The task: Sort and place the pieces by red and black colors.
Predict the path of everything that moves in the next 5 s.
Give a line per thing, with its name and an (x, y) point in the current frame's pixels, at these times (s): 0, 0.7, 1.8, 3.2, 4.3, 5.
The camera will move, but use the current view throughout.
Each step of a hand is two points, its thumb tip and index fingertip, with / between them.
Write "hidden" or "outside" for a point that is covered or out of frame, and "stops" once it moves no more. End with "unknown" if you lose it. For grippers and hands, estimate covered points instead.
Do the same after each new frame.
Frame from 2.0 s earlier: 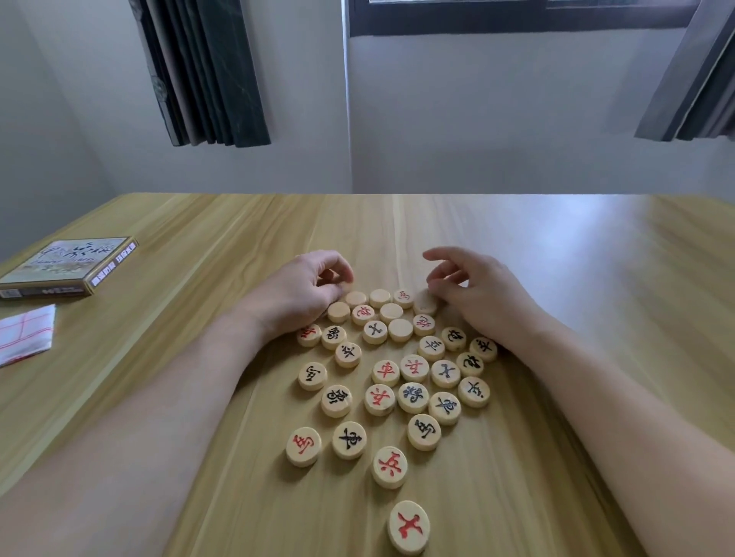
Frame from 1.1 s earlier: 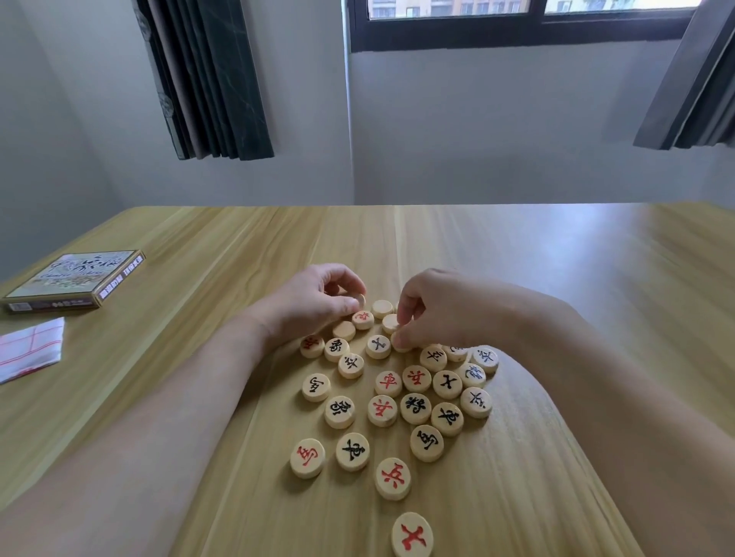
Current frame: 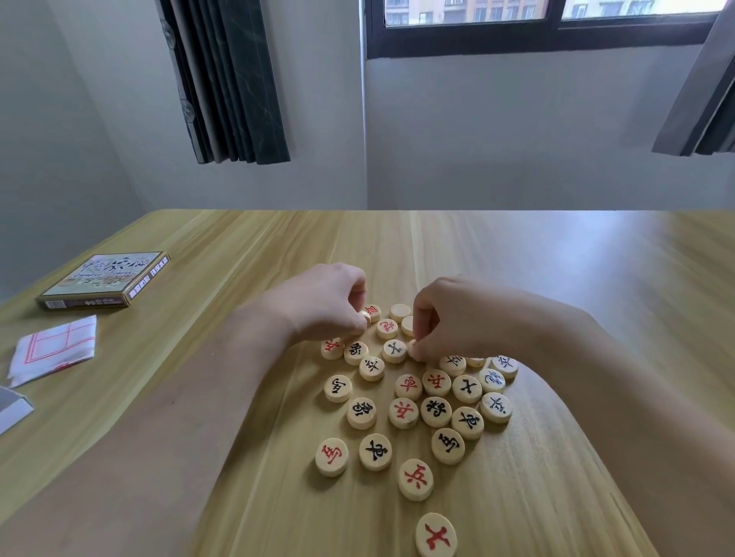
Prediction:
black chariot piece: (376, 451) (376, 451) (376, 451) (376, 451) hidden outside
black horse piece: (448, 444) (448, 444) (448, 444) (448, 444) (529, 554) outside
black general piece: (435, 411) (435, 411) (435, 411) (435, 411) (540, 500) outside
black horse piece: (338, 388) (338, 388) (338, 388) hidden (186, 460) (251, 535)
red-marked round piece: (362, 320) (373, 338) (373, 338) (373, 338) hidden hidden
left hand: (362, 321)/(359, 313) (384, 298)/(388, 296) (392, 281)/(389, 297) (350, 459)/(383, 433) (295, 526)/(252, 445) outside
right hand: (410, 346)/(417, 338) (403, 321)/(409, 310) (450, 298)/(419, 296) (484, 473)/(457, 415) outside/(537, 495) outside

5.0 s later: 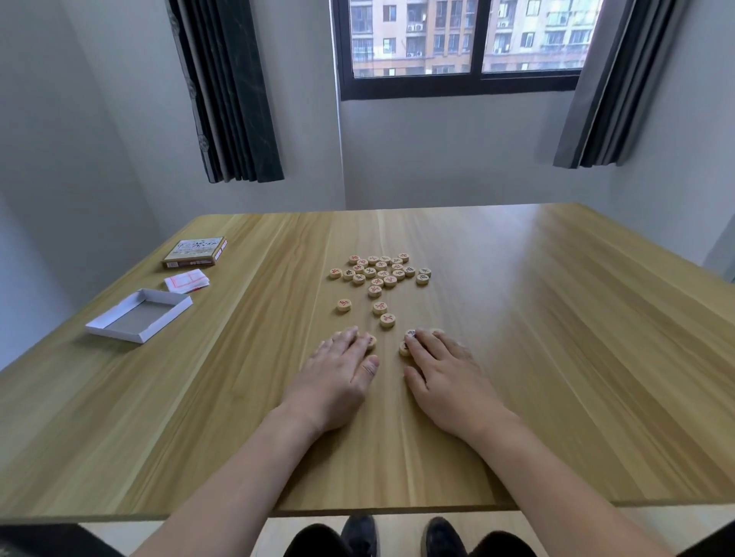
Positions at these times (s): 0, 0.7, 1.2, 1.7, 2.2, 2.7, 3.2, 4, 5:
black chariot piece: (370, 341) (387, 361) stops
black horse piece: (316, 319) (357, 335) (373, 352) stops
black cannon piece: (421, 279) (421, 279) (421, 279) (423, 279) hidden hidden hidden (429, 326) (430, 327)
black advisor piece: (369, 271) (369, 271) (369, 271) (369, 271) (369, 271) (369, 271) (363, 272) (348, 317) (364, 341)
black soldier piece: (398, 274) (398, 274) (398, 274) (398, 274) (398, 274) (398, 274) (402, 274) (411, 319) (409, 330)
black cannon piece: (409, 271) (409, 271) (409, 271) (409, 271) (409, 271) hidden hidden hidden (402, 321)
left hand: (374, 354)/(369, 328) (351, 325)/(354, 330) (339, 330)/(356, 328) (384, 312)/(390, 304) (334, 275)/(345, 264) (353, 281)/(365, 273) (363, 271)/(366, 267) (338, 320)/(353, 316) (349, 276)/(358, 274)
right hand: (405, 360)/(406, 328) (435, 354)/(417, 327) (446, 314)/(430, 299) (422, 278)/(414, 269) (417, 276)/(407, 258) (408, 280)/(397, 265) (411, 278)/(403, 267) (430, 310)/(411, 312) (434, 281)/(416, 284)

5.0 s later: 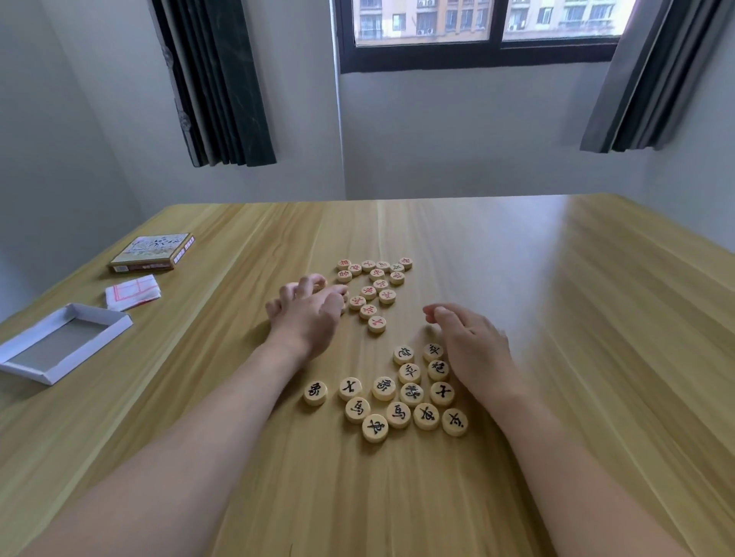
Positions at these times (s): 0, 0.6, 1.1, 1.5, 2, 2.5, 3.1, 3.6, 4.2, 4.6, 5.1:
red advisor piece: (377, 324) (377, 324) (377, 324) (377, 324) (377, 324) (377, 324) (377, 324) (396, 308) stops
black chariot piece: (426, 416) (426, 416) (426, 416) (426, 416) (426, 416) (426, 416) (426, 416) (426, 416) (426, 416) (426, 416) (411, 421)
black soldier piece: (455, 421) (455, 421) (455, 421) (455, 421) (455, 421) (455, 421) (455, 421) (455, 421) (455, 421) (455, 421) (435, 427)
left hand: (333, 294)/(347, 286) (372, 277)/(390, 274) (404, 269)/(419, 268) (378, 294)/(402, 301) (376, 332)/(348, 271) (381, 279)/(354, 250) (342, 277)/(347, 249) (346, 266)/(361, 252) (339, 247)/(342, 237) (343, 311)/(336, 282) (382, 452)/(352, 342)
right hand: (446, 306)/(422, 305) (467, 296)/(441, 292) (483, 298)/(483, 276) (478, 303)/(465, 287) (430, 286)/(423, 266) (400, 264)/(395, 252) (394, 278)/(389, 259) (387, 289)/(388, 260) (396, 275)/(394, 252) (417, 314)/(409, 285) (403, 357)/(393, 347)

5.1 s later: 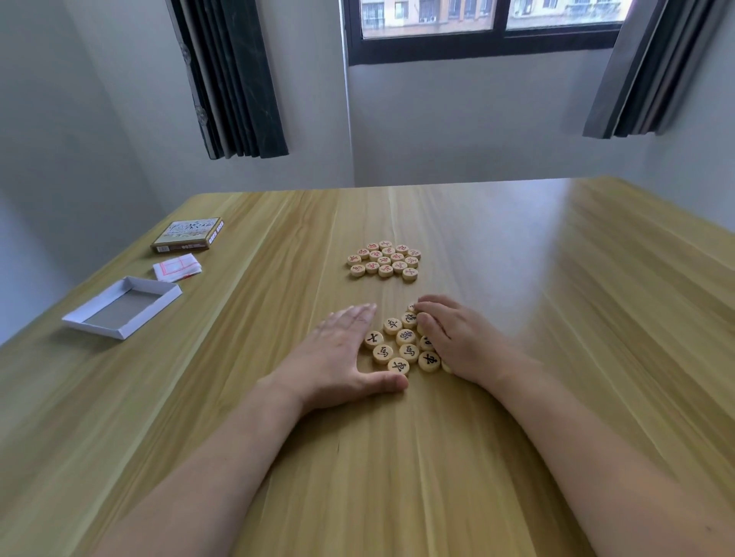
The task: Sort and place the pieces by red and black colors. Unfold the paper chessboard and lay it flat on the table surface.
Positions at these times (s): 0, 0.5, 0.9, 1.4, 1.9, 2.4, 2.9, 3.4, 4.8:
paper chessboard with red grid: (177, 268) (177, 268) (177, 268) (177, 268) (219, 263) (237, 283) (391, 228) (483, 249) (490, 261)
black elephant piece: (405, 338) (383, 340) hidden hidden hidden hidden (383, 343) stops
black chariot piece: (428, 361) (418, 378) stops
black soldier piece: (448, 366) hidden hidden hidden hidden hidden (418, 359) stops
black horse piece: (382, 353) (358, 355) stops
left hand: (406, 379)/(375, 303) (387, 365)/(367, 299) (278, 313)/(262, 284) (215, 274)/(202, 251) (239, 275)/(235, 273) (222, 292)/(226, 295) (349, 205)/(350, 215) (436, 222)/(440, 224) (499, 255)/(474, 215)
right hand: (420, 312)/(410, 306) (403, 299)/(394, 305) (326, 275)/(318, 261) (266, 286)/(277, 264) (277, 286)/(284, 265) (320, 277)/(308, 257) (427, 263)/(414, 263) (519, 242)/(505, 250) (520, 238)/(515, 258)

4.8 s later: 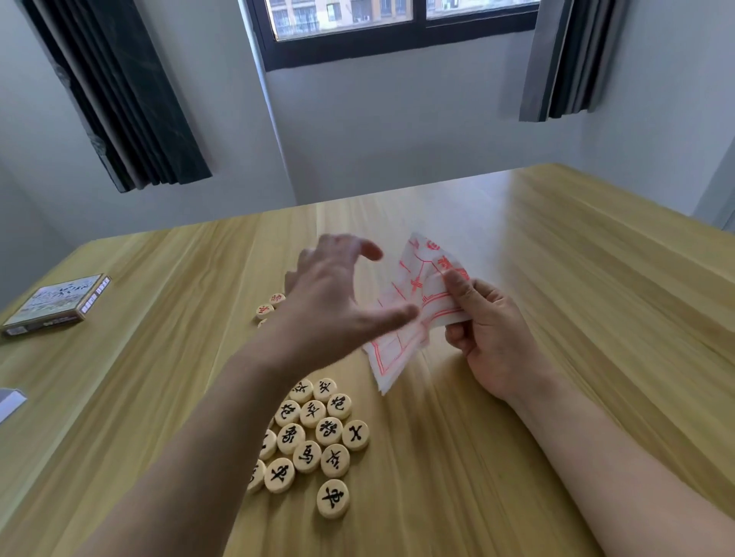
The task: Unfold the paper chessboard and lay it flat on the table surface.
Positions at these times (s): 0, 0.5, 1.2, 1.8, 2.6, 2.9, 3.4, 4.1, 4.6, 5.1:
paper chessboard with red grid: (416, 304) (434, 309) (378, 296) (365, 314) (388, 308) (384, 319) (385, 336) (384, 334) (406, 330) (466, 419)
left hand: (418, 305)/(384, 251) (427, 316)/(408, 313) (293, 260)/(299, 262) (293, 275)/(287, 255) (345, 294)/(345, 301) (365, 317)/(337, 315) (373, 328)/(326, 331) (366, 322)/(316, 333) (345, 293)/(343, 299) (392, 302)/(405, 315)
right hand: (447, 272)/(445, 297) (448, 275)/(435, 298) (483, 265)/(447, 265) (387, 377)/(392, 353) (430, 295)/(416, 317) (403, 313)/(406, 318) (393, 343)/(392, 306) (427, 293)/(417, 305) (477, 311)/(461, 311) (590, 256)/(723, 254)

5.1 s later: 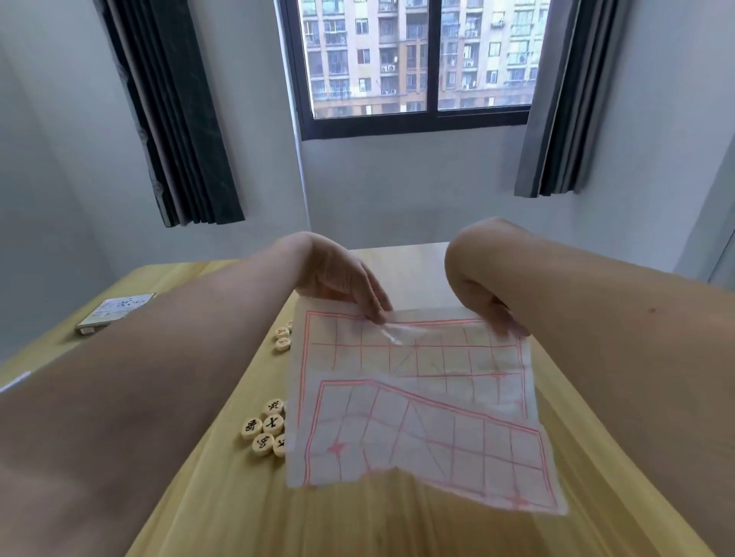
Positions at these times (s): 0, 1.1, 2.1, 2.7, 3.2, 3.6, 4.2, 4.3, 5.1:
paper chessboard with red grid: (416, 402) (463, 197) (462, 359) (465, 347) (466, 352) (459, 352) (459, 353) (461, 351) (464, 349)
left hand: (376, 323)/(386, 335) (400, 209)/(402, 201) (415, 334)/(427, 328) (448, 326)/(438, 306) (458, 307)/(451, 294) (430, 310)/(416, 294) (429, 310)/(407, 293) (427, 306)/(407, 291) (443, 343)/(419, 320)
right hand: (490, 302)/(517, 300) (532, 201)/(507, 192) (503, 328)/(491, 328) (488, 319)/(487, 303) (479, 310)/(479, 293) (489, 309)/(491, 294) (494, 305)/(495, 292) (500, 295)/(502, 284) (494, 343)/(495, 319)

